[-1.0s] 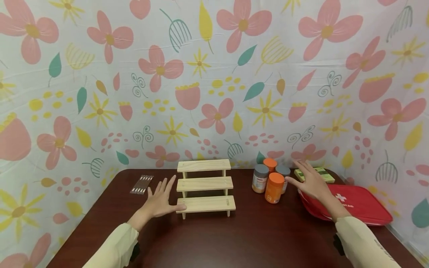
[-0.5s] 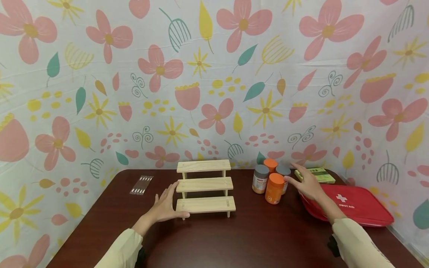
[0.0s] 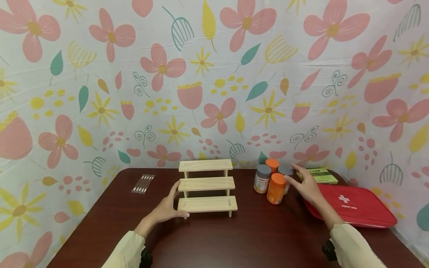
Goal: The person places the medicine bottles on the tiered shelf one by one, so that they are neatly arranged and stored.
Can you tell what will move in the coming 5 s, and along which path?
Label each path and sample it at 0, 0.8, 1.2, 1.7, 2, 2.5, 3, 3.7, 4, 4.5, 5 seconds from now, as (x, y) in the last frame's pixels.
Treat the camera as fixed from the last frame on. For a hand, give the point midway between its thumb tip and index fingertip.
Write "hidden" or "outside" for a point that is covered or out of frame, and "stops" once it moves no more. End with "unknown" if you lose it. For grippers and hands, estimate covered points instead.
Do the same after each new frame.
orange medicine bottle: (276, 189) (276, 189) (276, 189) (276, 189) (276, 188) (275, 189) (276, 189) (275, 187) (275, 183) (275, 170) (262, 150)
right hand: (295, 169) (291, 174) (287, 178) (287, 178) (287, 179) (286, 179) (287, 179) (287, 176) (286, 172) (285, 159) (273, 137)

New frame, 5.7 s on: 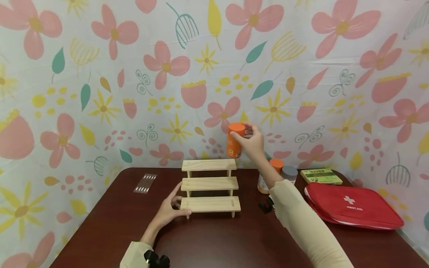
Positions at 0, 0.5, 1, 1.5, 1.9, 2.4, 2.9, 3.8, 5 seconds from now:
orange medicine bottle: (235, 141) (207, 147) (195, 154) stops
right hand: (244, 128) (214, 135) (202, 142) (201, 142) (202, 142) (211, 142) (220, 144) (258, 149) (295, 160)

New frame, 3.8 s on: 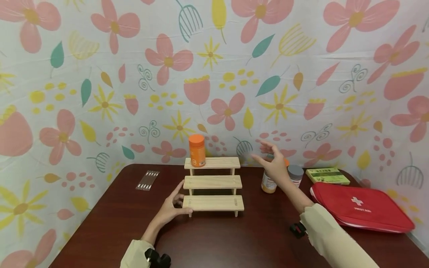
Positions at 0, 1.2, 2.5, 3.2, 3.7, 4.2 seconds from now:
right hand: (263, 148) (301, 159) (303, 170) (303, 171) stops

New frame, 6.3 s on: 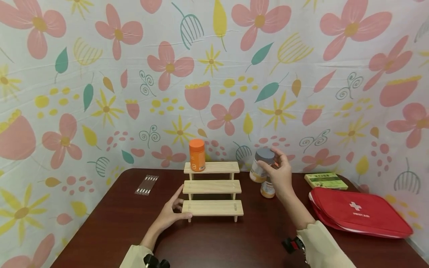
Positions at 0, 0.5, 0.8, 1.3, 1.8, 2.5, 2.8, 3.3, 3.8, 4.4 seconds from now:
medicine bottle with grey lid: (261, 165) (240, 164) (234, 159) (228, 155) (224, 155) stops
right hand: (271, 153) (251, 152) (243, 148) (235, 144) (233, 143) (232, 145) (235, 148) (247, 153) (265, 155) (284, 161)

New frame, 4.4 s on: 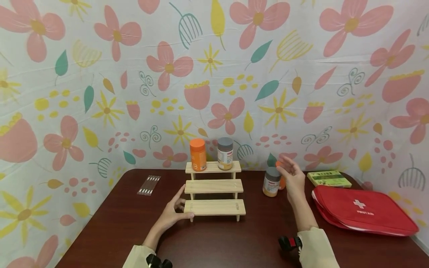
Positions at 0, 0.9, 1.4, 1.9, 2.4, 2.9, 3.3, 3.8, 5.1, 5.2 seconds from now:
medicine bottle with grey lid: (271, 182) (271, 182) (272, 182) (272, 181) (272, 181) (271, 181) (271, 181) (270, 181) (264, 175) (263, 174)
right hand: (286, 160) (288, 170) (285, 171) (282, 173) (282, 175) (282, 175) (282, 175) (281, 174) (277, 167) (276, 166)

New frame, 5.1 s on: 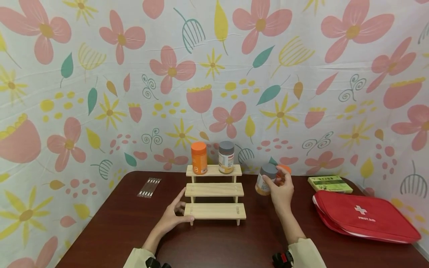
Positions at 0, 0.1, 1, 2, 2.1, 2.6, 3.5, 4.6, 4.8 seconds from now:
medicine bottle with grey lid: (265, 179) (265, 179) (253, 178) (221, 174) (219, 174) (207, 177) (200, 178) stops
right hand: (277, 171) (277, 170) (265, 169) (233, 166) (230, 167) (217, 168) (208, 170) (213, 169) (221, 166)

